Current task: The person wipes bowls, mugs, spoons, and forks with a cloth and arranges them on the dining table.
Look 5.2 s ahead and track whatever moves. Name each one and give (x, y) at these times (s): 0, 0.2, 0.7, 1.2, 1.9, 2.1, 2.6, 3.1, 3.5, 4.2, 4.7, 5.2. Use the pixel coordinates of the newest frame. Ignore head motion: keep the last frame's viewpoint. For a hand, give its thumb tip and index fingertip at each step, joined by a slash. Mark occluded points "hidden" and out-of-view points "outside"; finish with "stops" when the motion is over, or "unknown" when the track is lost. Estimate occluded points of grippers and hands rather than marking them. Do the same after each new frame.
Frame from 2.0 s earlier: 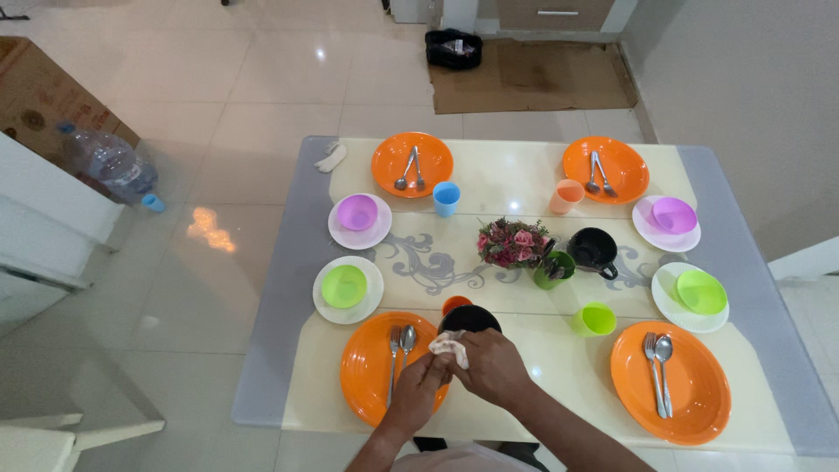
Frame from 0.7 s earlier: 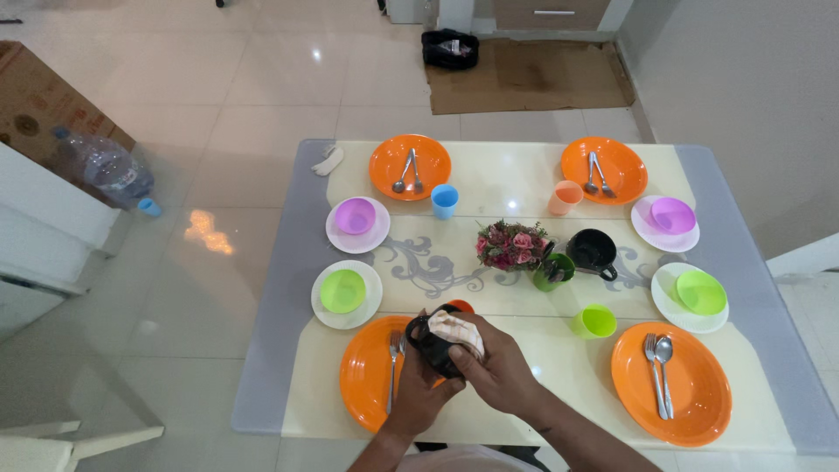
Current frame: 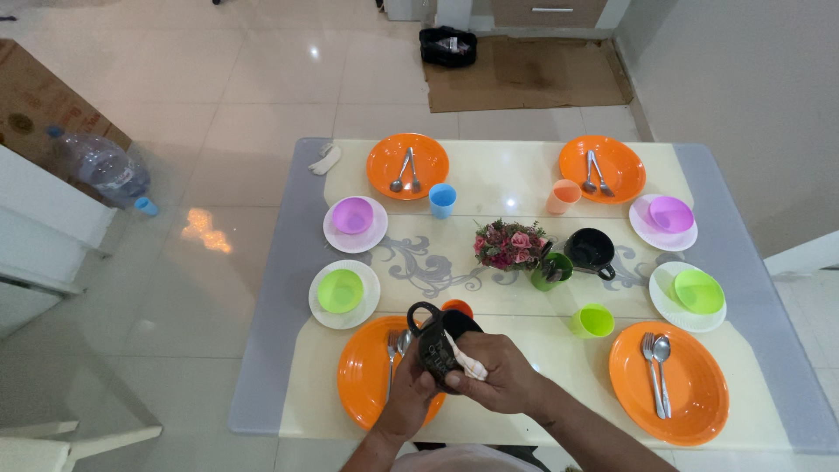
black mug: (446, 346) (448, 346) (461, 343) (456, 354) (462, 355) (458, 350) (468, 350) (462, 352) (464, 361) (453, 366) (452, 367) (455, 334)
orange and white checked cloth: (467, 359) (471, 366) (497, 332) (486, 363) (489, 367) (479, 363) (495, 343) (493, 343) (492, 359) (483, 362) (506, 360) (544, 357)
left hand: (425, 380)/(435, 328) (417, 371)/(443, 331) (484, 393)/(423, 303) (462, 392)/(443, 314) (449, 376)/(452, 317) (422, 350)/(459, 322) (470, 383)/(443, 306) (484, 399)/(452, 308) (466, 394)/(452, 315) (423, 355)/(467, 330) (406, 349)/(468, 333) (450, 382)/(427, 295)
right hand: (449, 375)/(464, 374) (446, 376)/(466, 377) (480, 323)/(466, 342) (476, 372)/(465, 375) (465, 381)/(478, 380) (462, 396)/(472, 378) (470, 356)/(468, 351) (483, 355)/(462, 359) (502, 372)/(472, 376) (502, 410)/(460, 362) (542, 369)/(537, 349) (584, 381)/(581, 367)

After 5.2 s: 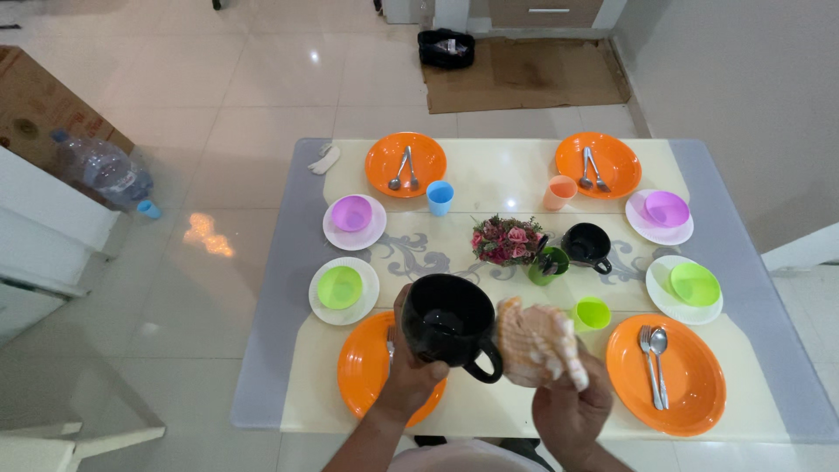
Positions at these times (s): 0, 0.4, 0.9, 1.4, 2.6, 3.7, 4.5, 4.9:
black mug: (448, 323) (464, 335) (477, 349) (482, 315) (527, 309) (534, 309) (513, 318) (472, 274)
orange and white checked cloth: (537, 345) (524, 350) (523, 322) (524, 311) (557, 290) (562, 291) (535, 287) (508, 351)
left hand: (443, 368)/(422, 287) (465, 388)/(431, 293) (465, 399)/(456, 292) (493, 344)/(453, 287) (518, 313)/(488, 290) (528, 319)/(489, 282) (489, 329)/(494, 287) (454, 287)/(453, 254)
right hand: (576, 368)/(573, 354) (556, 383)/(518, 314) (511, 353)/(506, 306) (509, 332)/(521, 290) (551, 314)/(548, 278) (551, 316)/(547, 278) (525, 309)/(513, 285) (534, 300)/(512, 309)

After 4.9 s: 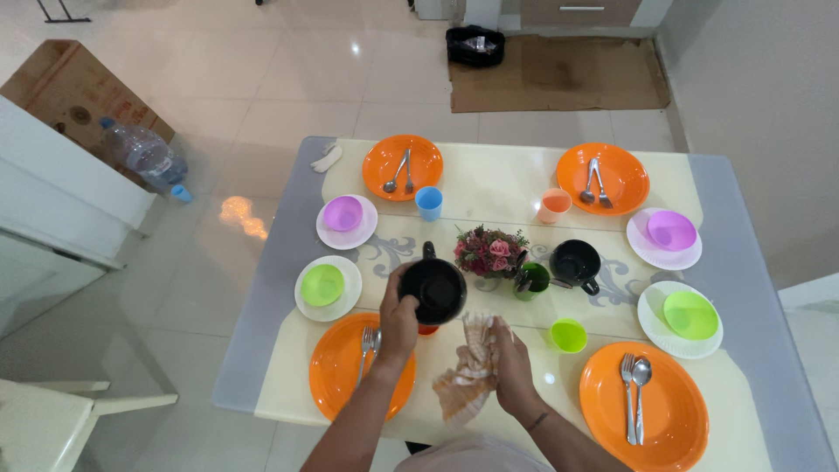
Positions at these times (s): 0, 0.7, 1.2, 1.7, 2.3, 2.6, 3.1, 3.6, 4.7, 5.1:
black mug: (431, 290) (416, 256) (420, 249) (426, 248) (426, 248) (426, 249) (429, 253) stops
orange and white checked cloth: (469, 370) (488, 398) (492, 403) (493, 405) (492, 408) (493, 406) (493, 404) (497, 400) (485, 387) (498, 374)
left hand: (414, 302)/(418, 267) (400, 262)/(398, 246) (406, 254)/(405, 241) (411, 253)/(410, 239) (412, 253)/(410, 241) (411, 255)/(410, 242) (414, 257)/(411, 244) (413, 268)/(397, 256) (480, 405)/(476, 366) (501, 390)/(491, 362)
right hand: (501, 320)/(480, 327) (486, 394)/(489, 362) (489, 402)/(491, 367) (488, 399)/(490, 364) (487, 400)/(489, 363) (487, 399)/(489, 363) (487, 400)/(489, 363) (489, 400)/(493, 363) (493, 387)/(496, 369) (535, 352)/(558, 321)

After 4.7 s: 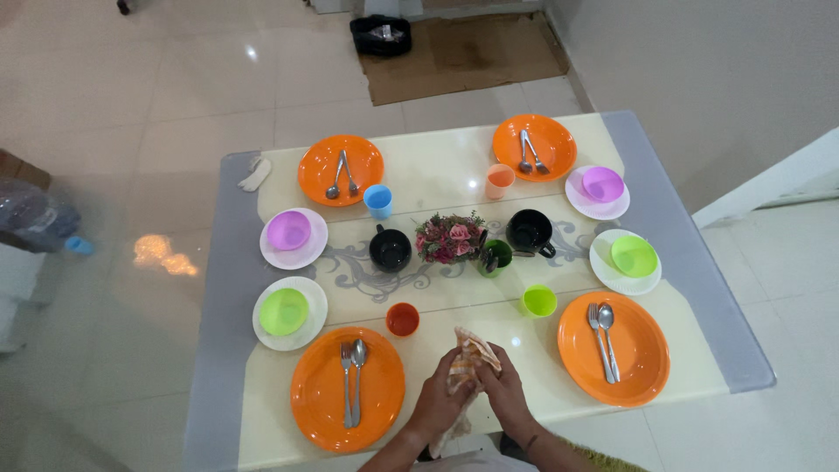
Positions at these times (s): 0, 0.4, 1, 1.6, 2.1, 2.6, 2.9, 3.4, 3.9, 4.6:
orange and white checked cloth: (468, 366) (477, 350) (470, 373) (470, 373) (470, 373) (470, 373) (470, 373) (473, 369) (453, 368) (490, 395)
bunch of metal spoons: (489, 257) (489, 257) (491, 249) (495, 246) (496, 242) (464, 290) (459, 296) (455, 298) (454, 304) (464, 300)
left hand: (473, 384)/(460, 348) (487, 365)/(472, 341) (506, 262)/(478, 220) (498, 251)/(497, 239) (493, 232)/(490, 224) (471, 280)/(460, 272) (470, 334)/(441, 315) (463, 398)/(458, 380) (465, 384)/(463, 379) (486, 346)/(485, 346)
right hand: (480, 363)/(478, 346) (512, 320)/(525, 288) (525, 249)/(521, 243) (511, 247)/(512, 230) (502, 262)/(509, 223) (483, 312)/(486, 299) (479, 315)/(484, 306) (471, 316)/(475, 296) (474, 328)/(478, 305) (507, 380)/(500, 373)

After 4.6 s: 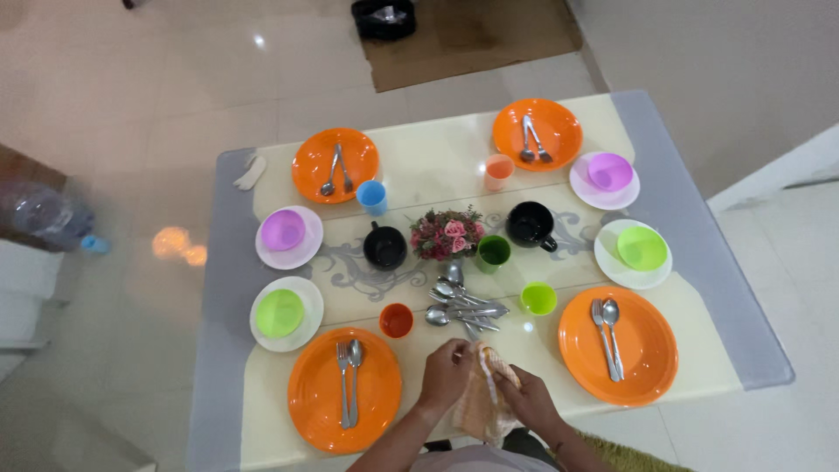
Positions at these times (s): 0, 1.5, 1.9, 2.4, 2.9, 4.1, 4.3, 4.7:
orange and white checked cloth: (484, 393) (524, 374) (516, 344) (498, 334) (471, 348) (486, 336) (481, 350) (470, 364)
metal spoon: (452, 317) (491, 333) (494, 345) (499, 376) (462, 407) (459, 367) (471, 344) (475, 327)
left hand: (473, 347)/(474, 347) (477, 316)/(467, 309) (476, 359)/(475, 362) (485, 391)/(490, 391) (459, 420)/(463, 416) (456, 402)/(465, 399) (469, 396)/(477, 395) (468, 391)/(475, 385)
right hand: (498, 380)/(491, 372) (556, 342)/(538, 333) (558, 316)/(526, 319) (519, 324)/(507, 313) (486, 344)/(472, 337) (512, 311)/(499, 302) (498, 328)/(478, 321) (477, 355)/(461, 360)

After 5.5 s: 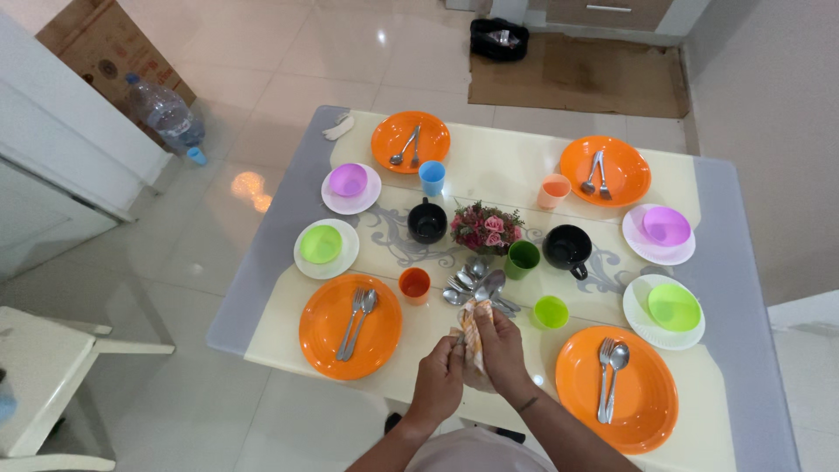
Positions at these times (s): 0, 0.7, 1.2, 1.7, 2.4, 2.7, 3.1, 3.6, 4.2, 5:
orange and white checked cloth: (475, 336) (473, 335) (484, 339) (472, 364) (475, 365) (469, 370) (494, 340) (471, 309) (495, 316) (497, 306)
metal spoon: (484, 294) (486, 276) (504, 272) (496, 277) (478, 283) (463, 283) (448, 278) (472, 317) stops
left hand: (460, 346)/(466, 347) (469, 359)/(471, 369) (476, 368)/(489, 354) outside (473, 316)/(469, 308) (469, 316)/(469, 321) (449, 309)/(449, 311) (465, 342)/(465, 341) stops
right hand: (480, 312)/(466, 314) (479, 319)/(469, 317) (484, 327)/(476, 324) (479, 330)/(472, 331) (476, 343)/(472, 341) (471, 349)/(468, 351) (504, 308)/(501, 304) (471, 317)/(477, 301) (469, 325)/(464, 314) (497, 285)/(502, 277)

